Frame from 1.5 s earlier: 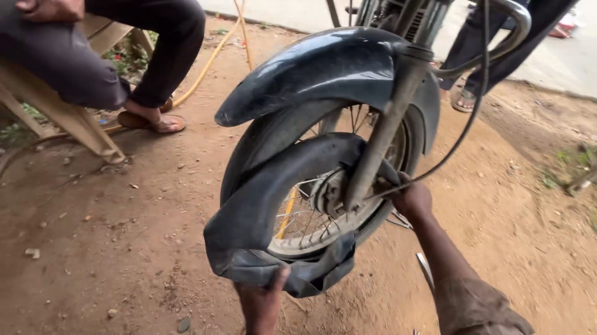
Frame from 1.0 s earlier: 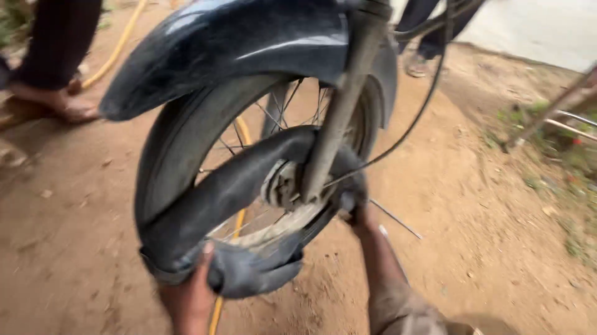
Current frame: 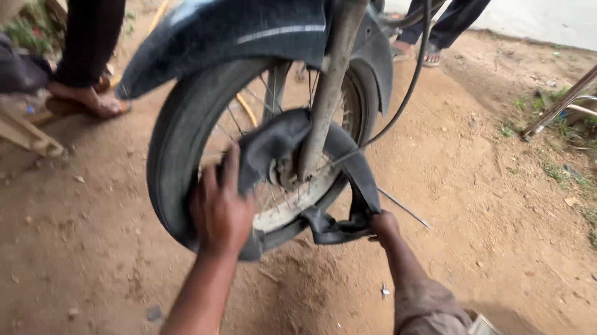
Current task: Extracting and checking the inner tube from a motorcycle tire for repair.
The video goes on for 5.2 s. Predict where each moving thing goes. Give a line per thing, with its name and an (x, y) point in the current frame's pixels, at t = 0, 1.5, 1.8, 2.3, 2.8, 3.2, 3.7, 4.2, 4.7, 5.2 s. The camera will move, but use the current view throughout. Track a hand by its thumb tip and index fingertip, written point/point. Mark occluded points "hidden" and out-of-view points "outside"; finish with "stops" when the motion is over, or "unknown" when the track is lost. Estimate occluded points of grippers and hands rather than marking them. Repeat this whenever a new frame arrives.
black rubber inner tube: (266, 149) (251, 164) (249, 167) (249, 157) (241, 158) (250, 158) (257, 155) (264, 158) (259, 154) (254, 172)
spoked motorcycle wheel with tire: (271, 158) (275, 144) (272, 147) (273, 142) (267, 144) (278, 142) (280, 140) (286, 144) (275, 137) (270, 155)
left hand: (244, 189)/(230, 146) (271, 264)/(270, 273) (269, 220)/(278, 240) (268, 233)/(260, 233) (264, 236)/(254, 233) (264, 236)/(258, 233) (260, 227)/(256, 234) (259, 230)/(252, 230) (264, 234)/(266, 248) (289, 253)/(274, 263)
right hand: (369, 206)/(371, 209) (288, 223)/(293, 204) (314, 232)/(309, 208) (326, 250)/(323, 249) (329, 232)/(326, 235) (335, 246)/(336, 248) (348, 279)/(348, 275) (374, 324)/(378, 313) (366, 302)/(358, 287) (354, 298)/(350, 288)

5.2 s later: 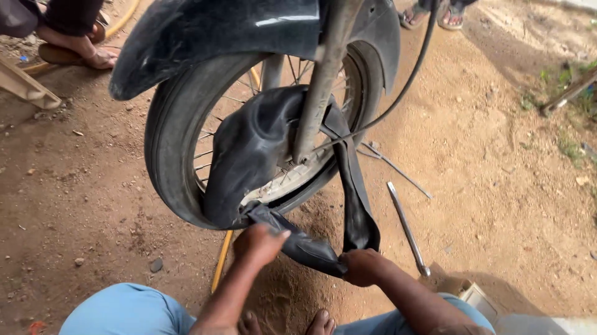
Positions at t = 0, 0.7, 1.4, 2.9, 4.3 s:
black rubber inner tube: (250, 149) (248, 152) (256, 162) (269, 153) (264, 123)
spoked motorcycle wheel with tire: (269, 130) (269, 133) (276, 141) (281, 137) (279, 110)
left hand: (283, 229)/(269, 237) (245, 202)/(224, 217) (244, 208)/(234, 202) (244, 208)/(232, 203) (245, 209)/(219, 208)
right hand: (344, 274)/(342, 264) (333, 256)/(338, 236) (275, 188)/(278, 190) (265, 192)/(261, 182) (266, 182)/(270, 181)

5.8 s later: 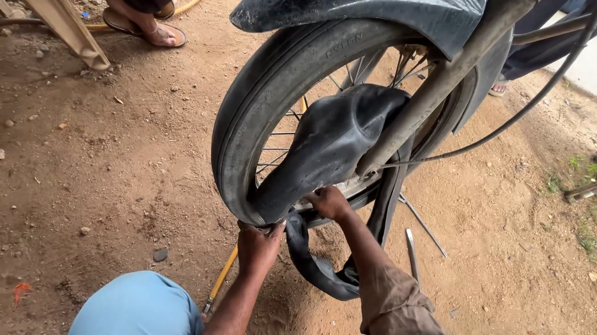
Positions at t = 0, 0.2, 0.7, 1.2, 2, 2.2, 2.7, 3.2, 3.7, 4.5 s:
spoked motorcycle wheel with tire: (340, 130) (341, 129) (341, 131) (342, 133) (335, 142) (333, 138) stops

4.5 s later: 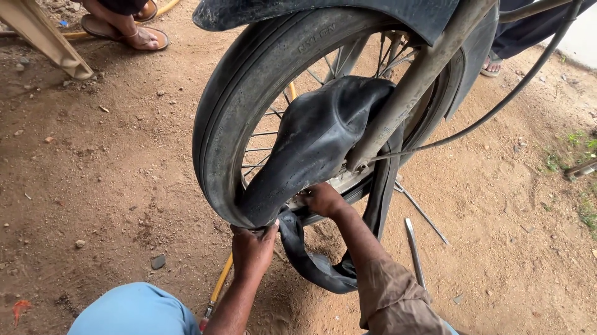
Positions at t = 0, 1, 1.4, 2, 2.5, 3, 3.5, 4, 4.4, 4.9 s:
black rubber inner tube: (310, 140) (311, 139) (312, 140) (317, 137) (320, 140) (322, 141) (323, 140) (301, 135) (294, 132) (279, 122)
spoked motorcycle wheel with tire: (326, 127) (327, 126) (327, 127) (329, 123) (331, 128) (333, 127) (319, 126) (308, 120) (315, 121) (313, 112)
left hand: (273, 224)/(246, 219) (275, 221)/(244, 216) (274, 221)/(246, 218) (275, 218)/(245, 216) (273, 217)/(243, 217) (273, 223)/(247, 220) (278, 224)/(250, 218) (280, 208)/(245, 213) (274, 211)/(237, 219) (264, 204)/(237, 223)
right hand: (298, 196)/(299, 195) (299, 193)/(302, 195) (299, 193)/(306, 200) (304, 196)/(306, 197) (308, 186)/(303, 184) (316, 177)/(310, 168) (328, 203)/(327, 202) (423, 267)/(429, 259) (325, 233)/(316, 214) (320, 239)/(313, 222)

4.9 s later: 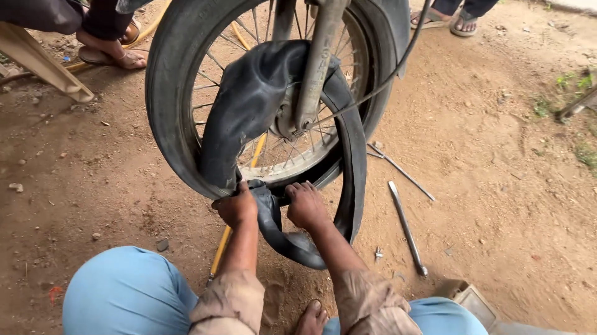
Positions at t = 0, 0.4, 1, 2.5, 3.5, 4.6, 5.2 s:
black rubber inner tube: (243, 107) (245, 108) (260, 110) (277, 117) (286, 121) stops
spoked motorcycle wheel with tire: (271, 93) (270, 95) (278, 99) (284, 102) (290, 105) stops
left hand: (243, 182)/(223, 202) (245, 186)/(228, 199) (252, 189)/(233, 198) (266, 196)/(249, 199) (267, 196)/(252, 190) (266, 196)/(246, 197) (266, 194)/(248, 195)
right hand: (295, 205)/(289, 191) (269, 204)/(277, 186) (313, 185)/(303, 175) (285, 194)/(279, 192) (281, 189)/(276, 178) (272, 211)/(272, 201) (271, 216)/(267, 188)

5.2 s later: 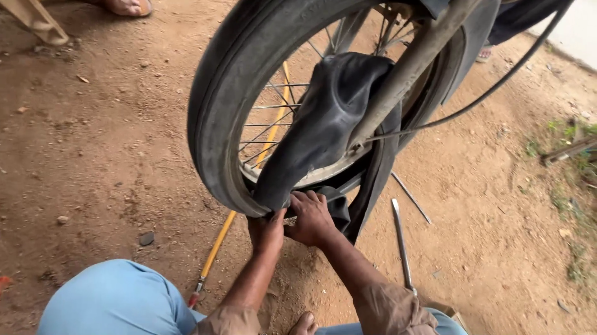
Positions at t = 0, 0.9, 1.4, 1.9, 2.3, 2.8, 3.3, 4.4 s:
left hand: (283, 200)/(259, 194) (284, 205)/(258, 199) (282, 205)/(258, 200) (280, 204)/(257, 196) (281, 209)/(256, 204) (282, 203)/(255, 201) (282, 208)/(256, 203) (283, 202)/(246, 200)
right hand: (285, 225)/(285, 192) (284, 237)/(286, 216) (281, 229)/(284, 196) (279, 229)/(283, 213) (278, 240)/(278, 197) (277, 229)/(276, 208) (280, 237)/(284, 217) (322, 253)/(333, 238)

